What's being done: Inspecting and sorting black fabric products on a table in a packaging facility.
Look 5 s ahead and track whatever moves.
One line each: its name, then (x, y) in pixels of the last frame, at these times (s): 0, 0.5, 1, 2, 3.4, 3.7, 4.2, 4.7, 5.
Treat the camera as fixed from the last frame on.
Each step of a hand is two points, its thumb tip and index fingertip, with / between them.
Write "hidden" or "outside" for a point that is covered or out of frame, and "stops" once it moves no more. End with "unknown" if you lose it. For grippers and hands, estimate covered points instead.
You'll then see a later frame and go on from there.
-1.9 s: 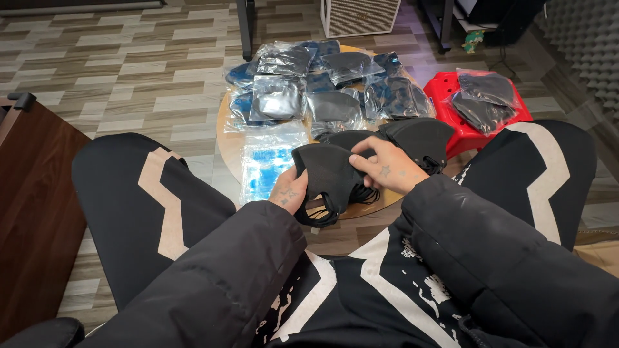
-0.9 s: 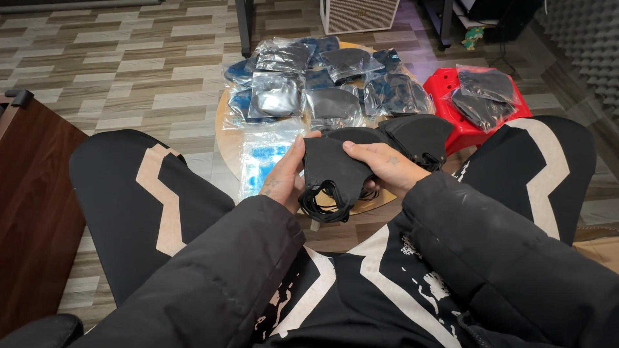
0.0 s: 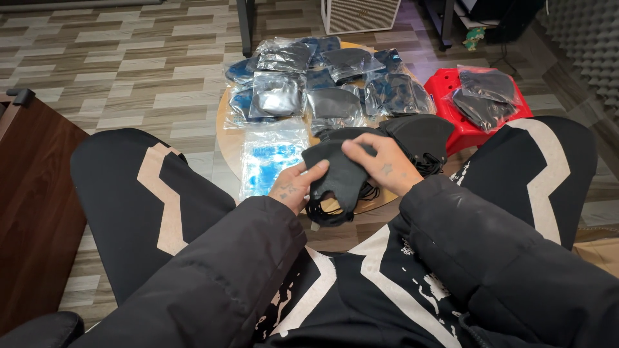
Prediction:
stack of black face masks: (337, 172) (336, 155) (352, 149) (351, 152) (350, 153) (348, 147) (352, 112) (350, 130) (367, 113)
clear plastic bag: (273, 158) (273, 158) (273, 158) (273, 158) (286, 157) (286, 155) (313, 140) (326, 154) (329, 140)
left hand: (327, 162)/(323, 161) (326, 155)/(314, 151) (273, 163)/(260, 158) (272, 170)/(264, 169) (287, 162)/(275, 154) (283, 147)/(270, 149) (315, 156)/(308, 140) (329, 158)/(325, 144) (323, 157)/(314, 139)
right hand: (343, 144)/(344, 154) (342, 142)/(343, 140) (361, 139)/(362, 144) (364, 145)/(363, 151) (362, 147)/(362, 149) (358, 140)/(357, 139) (355, 98)/(355, 91) (357, 120)/(364, 118) (372, 100)/(373, 98)

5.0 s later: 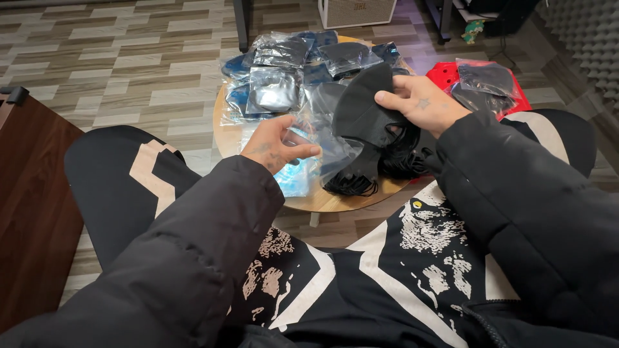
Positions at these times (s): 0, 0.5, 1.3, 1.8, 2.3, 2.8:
stack of black face masks: (366, 108) (369, 104) (346, 164) (349, 168) (340, 148) (311, 124)
clear plastic bag: (324, 135) (326, 135) (340, 160) (349, 161) (343, 144) (315, 118)
left hand: (321, 154)/(312, 135) (325, 154)/(315, 131) (339, 150)/(333, 138) (329, 129)/(315, 106) (331, 139)/(322, 132) (298, 116)/(291, 115)
right hand: (370, 95)/(371, 93) (377, 92)/(377, 90) (345, 152)/(341, 146) (354, 162)/(346, 158) (343, 145)/(338, 137) (365, 114)/(358, 117)

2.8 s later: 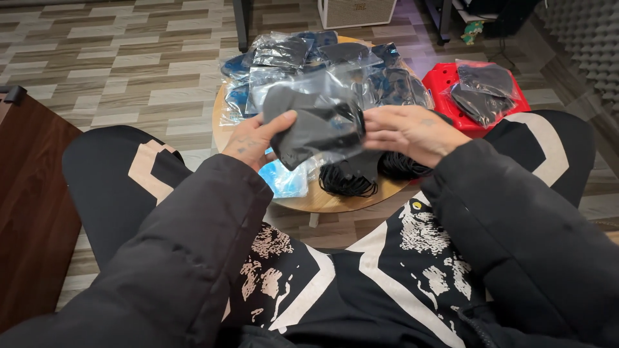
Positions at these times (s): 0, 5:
left hand: (298, 116)/(290, 115) (298, 159)/(298, 158)

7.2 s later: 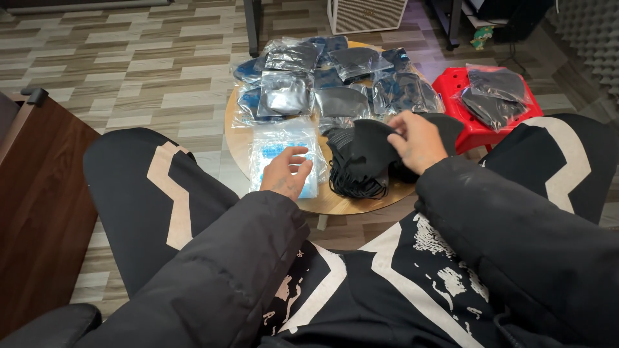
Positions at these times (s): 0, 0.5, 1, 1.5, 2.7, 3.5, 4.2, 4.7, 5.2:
black face mask: (373, 145) (339, 173) (314, 171) (314, 172) hidden hidden hidden hidden hidden
black face mask: hidden hidden (357, 148) (365, 152) (335, 173) (342, 170) (324, 170) (314, 168) (315, 168)
left hand: (310, 162)/(305, 152) (341, 154)/(336, 157) (315, 161)/(303, 159) (314, 162)/(303, 160) (327, 144)/(324, 153) (314, 139)/(321, 134) (310, 153)/(301, 162) (297, 155)/(290, 160) (303, 156)/(294, 161)
right hand: (391, 139)/(392, 128) (356, 160)/(352, 152) (377, 172)/(374, 163) (389, 153)/(391, 141) (356, 160)/(356, 158) (357, 152)/(351, 161) (356, 154)/(355, 160) (372, 170)/(372, 162) (383, 154)/(384, 144)

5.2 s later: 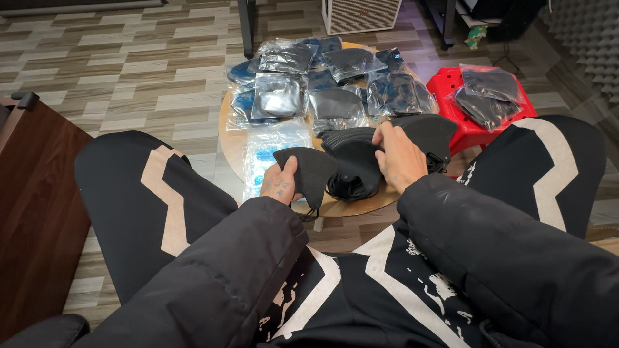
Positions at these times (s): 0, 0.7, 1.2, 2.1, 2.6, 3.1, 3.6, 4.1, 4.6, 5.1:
black face mask: (309, 170) (294, 155) hidden hidden hidden hidden hidden hidden hidden hidden
black face mask: (358, 155) (333, 175) (331, 178) (336, 171) (329, 170) (313, 168) (313, 168) (308, 164) hidden hidden
black face mask: hidden hidden hidden hidden hidden (352, 150) (358, 154) (374, 147) (329, 176) (333, 176)
left hand: (297, 158)/(288, 163) (310, 151)/(300, 154) (317, 153)/(314, 160) (305, 140)/(316, 136) (321, 154)/(318, 163) (302, 156)/(294, 162) (304, 156)/(295, 162) (298, 155)/(289, 160) (317, 157)/(309, 159) (312, 143)/(313, 161)
right hand: (378, 156)/(378, 145) (356, 159)/(351, 152) (346, 163)/(349, 159) (352, 149)/(345, 162) (352, 149)/(347, 158) (364, 172)/(362, 163) (376, 150)/(374, 139) (394, 130)/(390, 125) (348, 162)/(349, 156) (348, 158)/(351, 151)

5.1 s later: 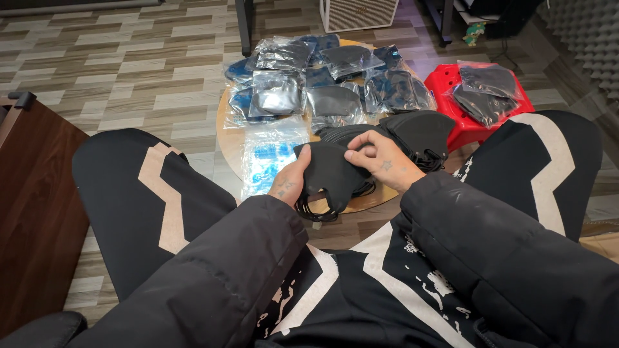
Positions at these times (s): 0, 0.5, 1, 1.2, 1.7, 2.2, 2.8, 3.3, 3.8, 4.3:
black face mask: (331, 173) (333, 168) (334, 171) (327, 170) (311, 166) (311, 167) (306, 166) hidden hidden hidden
black face mask: hidden hidden hidden hidden (352, 148) (355, 148) (375, 144) (326, 173) (329, 173) (330, 168)
left hand: (309, 140)/(311, 158) (298, 137)/(311, 131) (319, 141)/(327, 145) (320, 154)/(314, 161) (295, 160)/(287, 165) (299, 158)/(290, 163) (298, 153)/(288, 156) (314, 155)/(306, 156) (314, 145)/(310, 159) (298, 136)/(308, 132)
right hand: (346, 155)/(349, 148) (350, 149)/(342, 157) (346, 144)/(342, 155) (345, 145)/(343, 154) (362, 164)/(360, 161) (374, 153)/(379, 143) (394, 126)/(393, 122) (347, 160)/(351, 156) (342, 157)/(345, 154) (343, 150)/(338, 162)

